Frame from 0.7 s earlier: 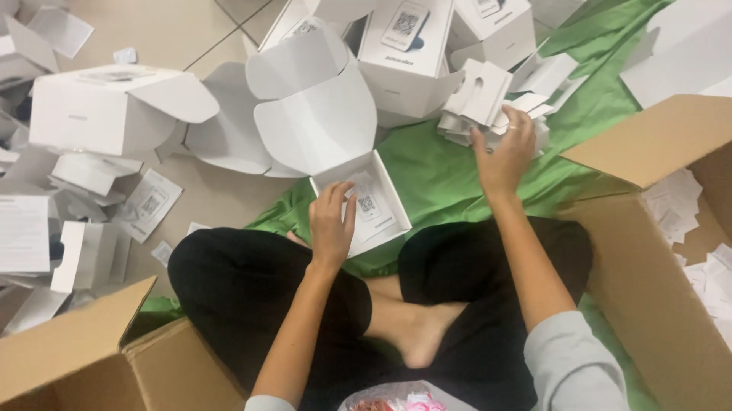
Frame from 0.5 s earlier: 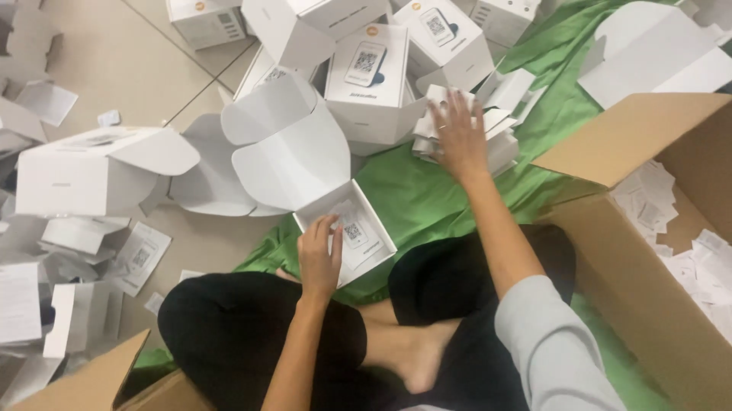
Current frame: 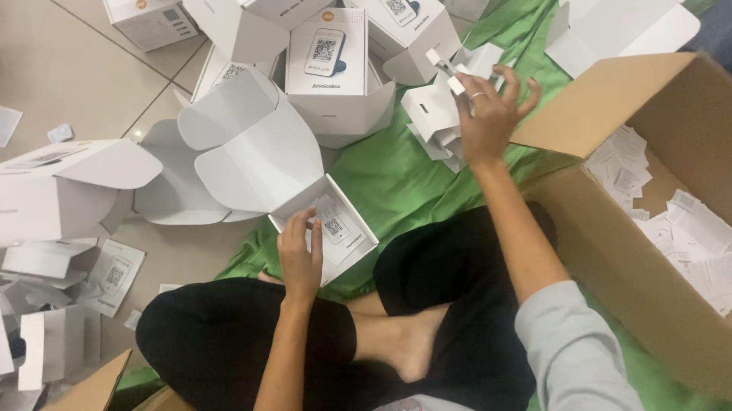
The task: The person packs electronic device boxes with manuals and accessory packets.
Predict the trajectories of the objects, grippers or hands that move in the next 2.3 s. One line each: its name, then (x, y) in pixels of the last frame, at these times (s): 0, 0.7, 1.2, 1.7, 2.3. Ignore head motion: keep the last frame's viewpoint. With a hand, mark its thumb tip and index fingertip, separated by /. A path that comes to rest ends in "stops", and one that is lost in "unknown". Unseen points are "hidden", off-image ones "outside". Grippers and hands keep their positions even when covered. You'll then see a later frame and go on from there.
white folded cardboard insert: (451, 78) (312, 195) (319, 223) (318, 217) (314, 222)
left hand: (318, 224)/(312, 211) (321, 229)/(282, 204) (312, 222)/(295, 201) (331, 240)/(300, 213) (327, 256)/(323, 252)
right hand: (454, 93)/(457, 75) (353, 209)/(360, 183) (356, 250)/(340, 228) (360, 225)/(351, 222) (360, 229)/(350, 228)

